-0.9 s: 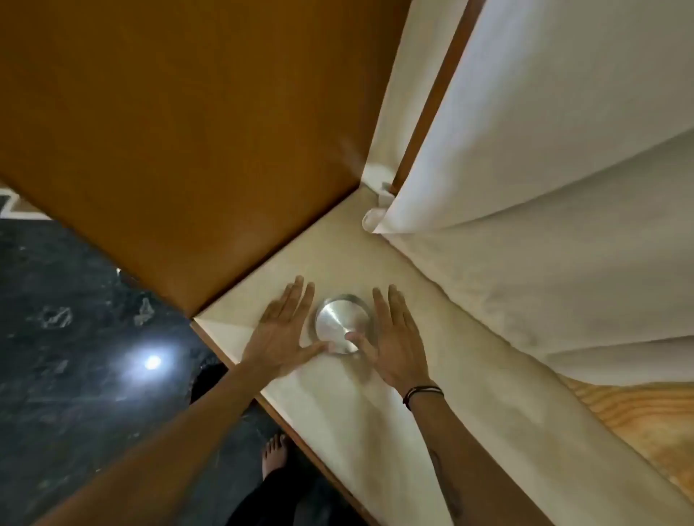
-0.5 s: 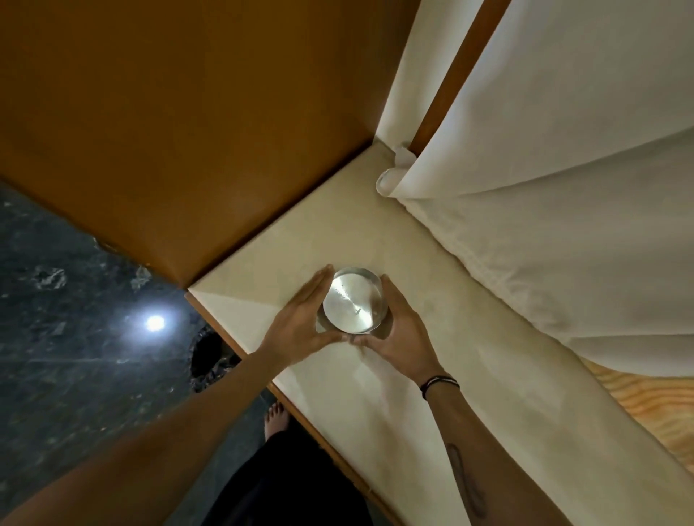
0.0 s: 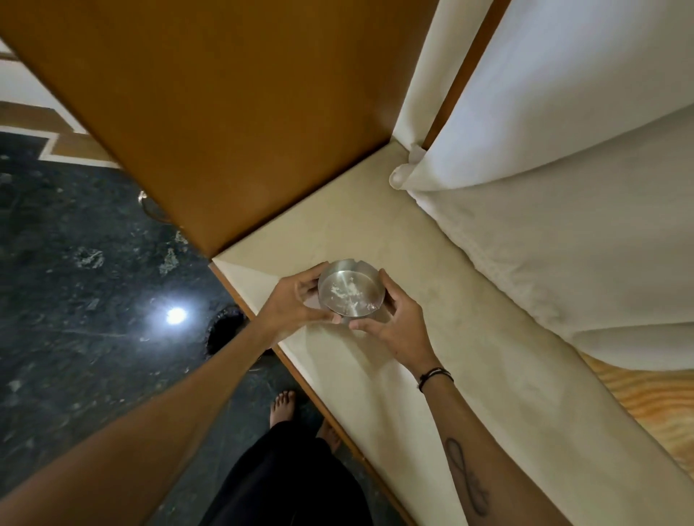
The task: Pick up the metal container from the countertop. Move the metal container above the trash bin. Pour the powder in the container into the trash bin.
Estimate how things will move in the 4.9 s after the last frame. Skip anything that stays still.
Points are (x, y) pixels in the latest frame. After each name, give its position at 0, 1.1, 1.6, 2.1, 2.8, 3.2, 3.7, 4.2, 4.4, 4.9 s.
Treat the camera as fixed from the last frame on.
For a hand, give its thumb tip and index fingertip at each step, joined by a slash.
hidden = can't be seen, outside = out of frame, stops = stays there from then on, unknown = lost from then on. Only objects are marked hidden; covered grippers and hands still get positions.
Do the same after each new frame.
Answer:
round steel ashtray container: (351, 290) (84, 338) (160, 345) (222, 336) (231, 332) (236, 330) (243, 330) (243, 338) stops
left hand: (338, 327)/(342, 269) (55, 377)/(69, 307) (145, 370)/(149, 332) (209, 351)/(206, 328) (221, 326)/(223, 330) (217, 322)/(225, 326) (219, 323)/(228, 326) (224, 329)/(229, 332) (224, 330)/(228, 333) (220, 326)/(226, 330)
right hand: (344, 327)/(377, 272) (76, 383)/(121, 313) (155, 375)/(185, 328) (224, 346)/(237, 325) (237, 319)/(244, 331) (244, 329)/(253, 323) (226, 360)/(224, 330) (224, 363)/(233, 337) stops

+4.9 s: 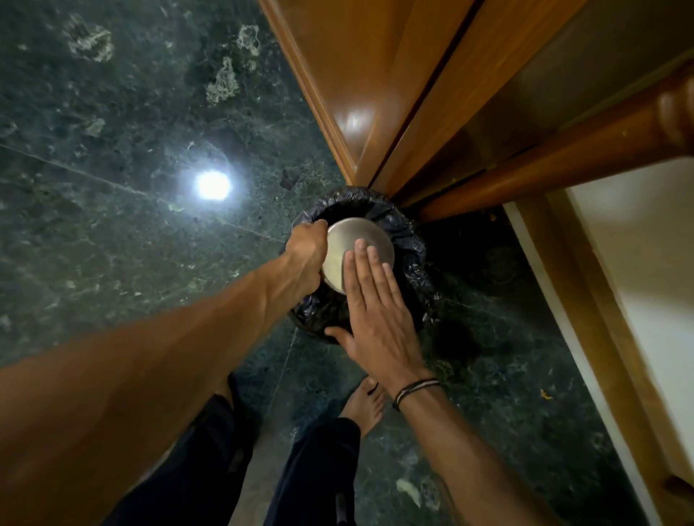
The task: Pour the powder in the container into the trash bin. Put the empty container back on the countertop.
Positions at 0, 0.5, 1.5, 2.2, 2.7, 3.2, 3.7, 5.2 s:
round steel ashtray container: (358, 255) (361, 256) (359, 256) (364, 261) (354, 261) (387, 246) hidden hidden
left hand: (322, 223)/(329, 234) (326, 226)/(337, 236) (324, 228)/(336, 238) (327, 235)/(341, 245) (317, 230)/(336, 244) (329, 208)/(349, 226) unknown
right hand: (328, 313)/(359, 248) (346, 310)/(367, 251) (320, 313)/(359, 244) (310, 313)/(348, 239) (325, 318)/(359, 238) (351, 363)/(420, 246) unknown

